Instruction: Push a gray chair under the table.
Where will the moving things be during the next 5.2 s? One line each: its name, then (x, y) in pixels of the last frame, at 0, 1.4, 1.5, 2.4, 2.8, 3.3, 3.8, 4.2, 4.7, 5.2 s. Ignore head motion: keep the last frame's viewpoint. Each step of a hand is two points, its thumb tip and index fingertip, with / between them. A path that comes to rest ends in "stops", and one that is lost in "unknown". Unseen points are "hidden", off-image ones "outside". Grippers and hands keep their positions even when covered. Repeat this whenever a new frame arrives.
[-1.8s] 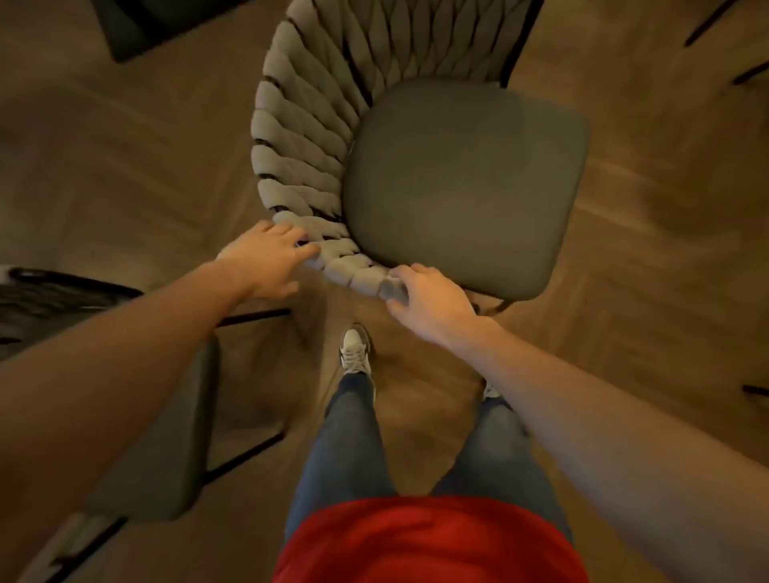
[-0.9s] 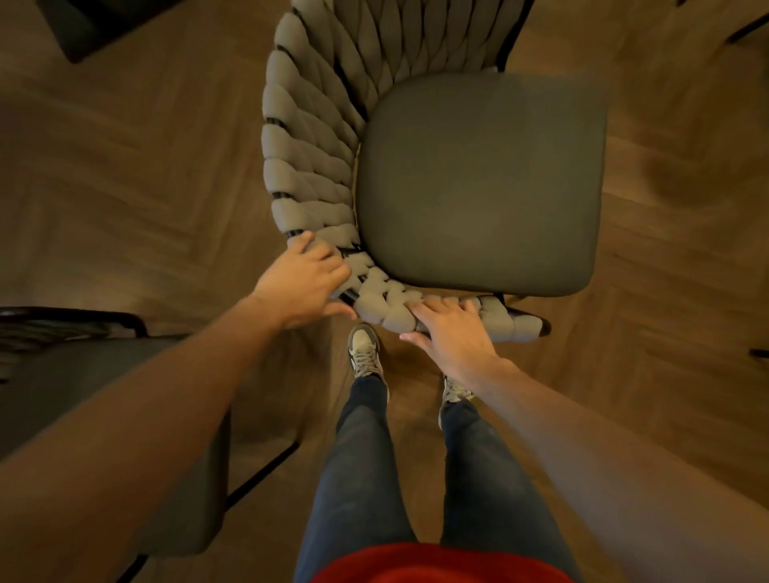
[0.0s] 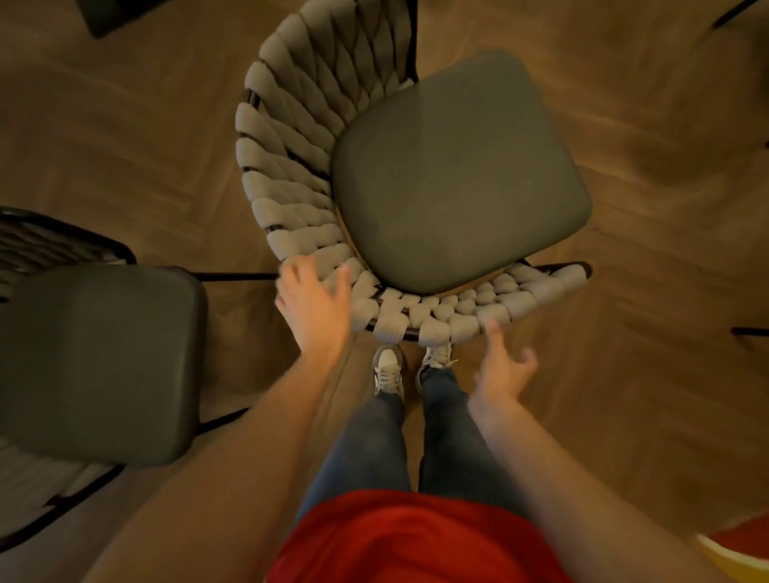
gray woven chair with gray seat: (427, 180) (440, 146) (440, 135) (396, 97) (381, 77) (337, 12) outside outside outside outside
left hand: (344, 267)/(318, 261) (381, 268)/(362, 290) (391, 260)/(373, 283) (366, 234)/(348, 215) (366, 215)/(348, 200) (343, 145)/(323, 144) (287, 61)/(273, 72) (258, 6)/(246, 22) outside outside
right hand: (485, 321)/(521, 339) (533, 239)/(547, 243) (541, 210)/(556, 216) (444, 230)/(444, 207) (444, 197)/(441, 179) (417, 116)/(412, 108) (358, 27)/(356, 23) outside outside outside

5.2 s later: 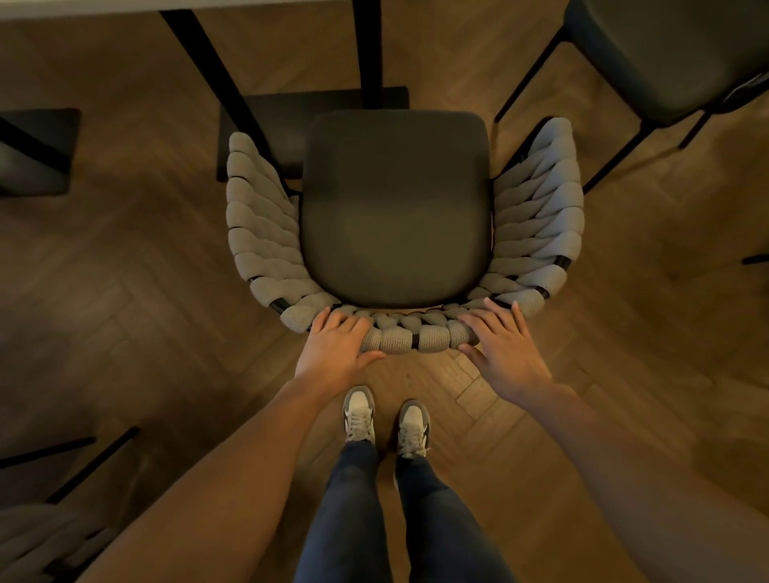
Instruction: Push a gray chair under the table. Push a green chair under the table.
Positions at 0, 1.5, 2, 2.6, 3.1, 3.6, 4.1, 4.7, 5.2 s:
gray woven chair with gray seat: (399, 228) (409, 181) stops
woven chair with olive green seat: (48, 543) (48, 543) (48, 543) (48, 543) (80, 563) (116, 539) (121, 521) (153, 484) (153, 463)
left hand: (385, 347)/(370, 325) (366, 351)/(360, 336) outside/(227, 576) outside outside outside outside outside outside
right hand: (460, 343)/(461, 314) (441, 353)/(438, 341) (317, 522)/(318, 514) outside outside outside outside/(2, 544) outside outside

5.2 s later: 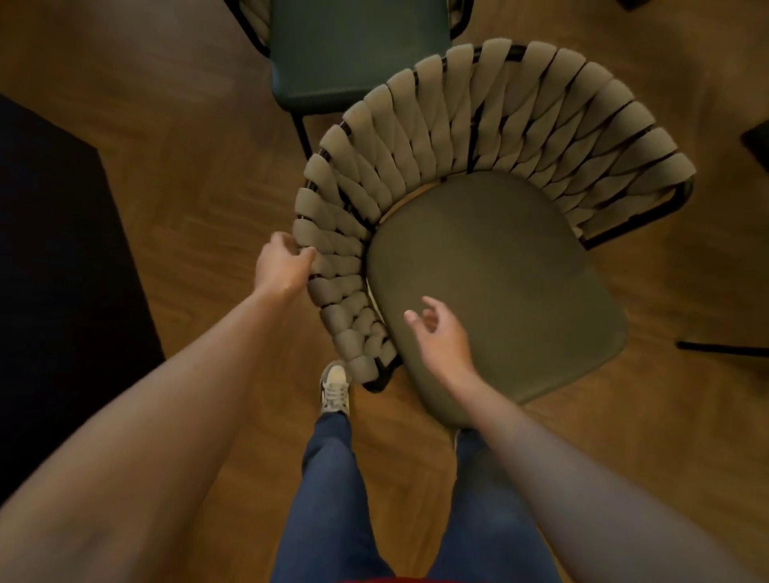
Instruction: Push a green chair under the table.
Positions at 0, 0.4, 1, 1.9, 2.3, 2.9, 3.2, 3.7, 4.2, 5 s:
woven chair with olive green seat: (481, 252) (487, 258) (495, 288) (534, 327) (537, 335) (526, 333) (524, 330) (531, 283) (544, 254) (551, 250)
left hand: (310, 243)/(289, 233) (322, 217)/(308, 205) (347, 323)/(327, 312) (376, 325)/(354, 303) (382, 254)/(378, 229) (459, 192)/(444, 186) (463, 189)/(458, 185) (431, 172)/(429, 171) (428, 178)/(407, 182) (408, 268)/(431, 254)
right hand: (408, 312)/(423, 295) (319, 323)/(348, 296) (384, 432)/(398, 393) (445, 467)/(447, 481) (389, 387)/(386, 389) (400, 359)/(391, 369) (405, 373)/(400, 368) (438, 365)/(430, 374) (510, 371)/(496, 392) (419, 302)/(448, 295)

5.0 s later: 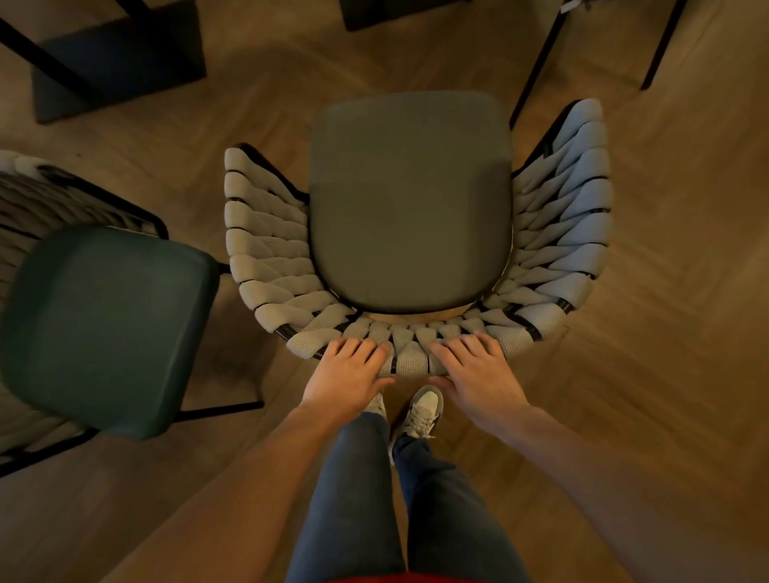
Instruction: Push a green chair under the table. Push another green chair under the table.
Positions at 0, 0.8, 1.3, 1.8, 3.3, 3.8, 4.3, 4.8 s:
woven chair with olive green seat: (413, 228) (403, 157) (398, 109) (373, 62) (356, 14) outside stops
left hand: (391, 375)/(382, 344) (384, 234)/(372, 223) (385, 144)/(373, 142) (383, 59)/(372, 67) outside (284, 36)/(288, 43) (194, 197)/(205, 200) (54, 375)/(71, 377)
right hand: (430, 376)/(431, 343) (421, 225)/(421, 211) (420, 133)/(423, 129) (416, 43)/(412, 39) outside outside (260, 125)/(268, 130) (126, 299)/(140, 296)

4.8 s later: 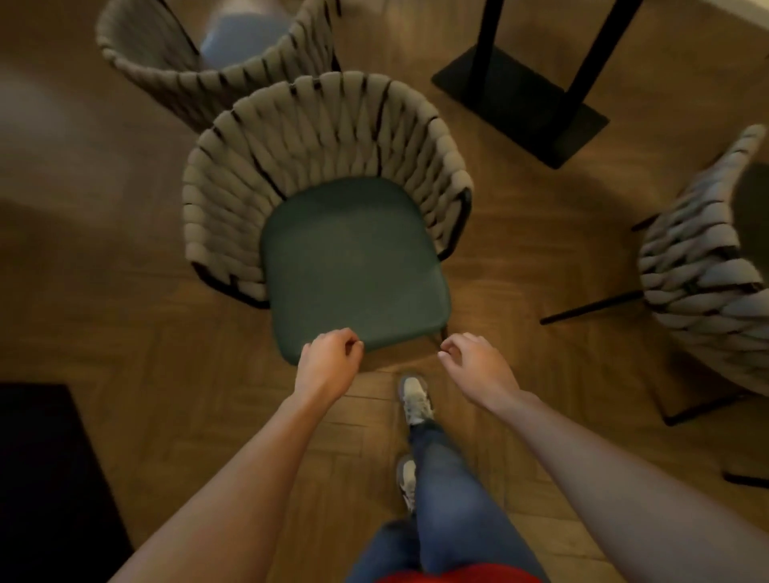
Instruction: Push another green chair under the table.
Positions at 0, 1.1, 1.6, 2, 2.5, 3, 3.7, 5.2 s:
woven chair with dark green seat: (342, 234) (342, 234) (342, 234) (342, 234) (342, 234) (347, 237) (326, 260) (326, 310)
left hand: (357, 342)/(359, 351) (127, 196)/(137, 199) (124, 133)/(129, 141) (165, 105)/(169, 116) (226, 87)/(241, 92) (269, 105)/(282, 117) (207, 152)/(227, 159) (274, 158)/(281, 153)
right hand: (440, 350)/(441, 349) (163, 208)/(177, 209) (164, 141)/(176, 143) (194, 119)/(219, 124) (219, 109)/(240, 117) (236, 118)/(261, 132) (180, 172)/(204, 176) (167, 304)/(166, 329)

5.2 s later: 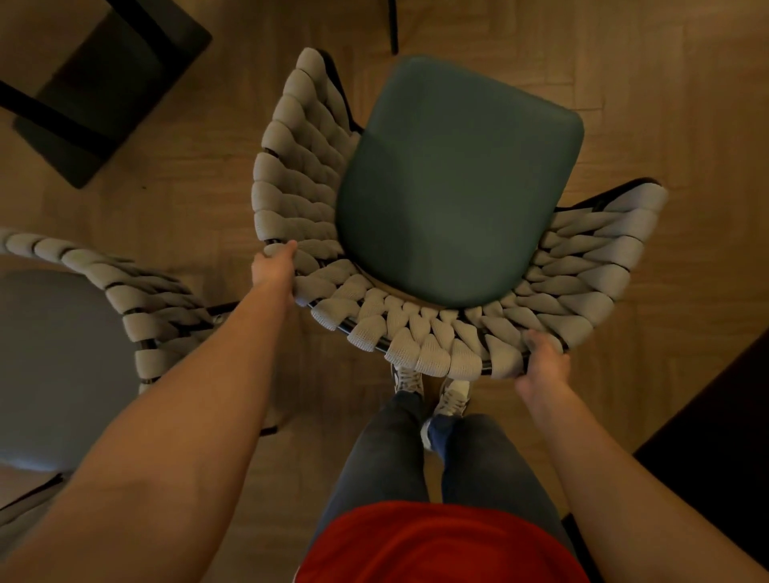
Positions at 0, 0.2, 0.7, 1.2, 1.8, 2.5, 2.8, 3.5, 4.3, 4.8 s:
woven chair with dark green seat: (451, 210) (450, 209) (427, 204) (376, 166) (320, 148) (322, 147) (319, 141) (263, 83) outside outside
left hand: (293, 239)/(273, 251) (292, 244)/(278, 253) (293, 284)/(283, 297) (284, 282)/(278, 303) (267, 269)/(266, 298) (394, 253)/(359, 233) (387, 248)/(360, 231) (327, 163)/(305, 153) (234, 42)/(217, 31) (188, 1)/outside
right hand: (521, 332)/(542, 338) (522, 333)/(542, 334) (541, 286)/(563, 282) (513, 182)/(528, 173) (447, 101)/(460, 91) (435, 214)/(412, 189) (431, 208)/(409, 188) (366, 119)/(348, 103) outside outside

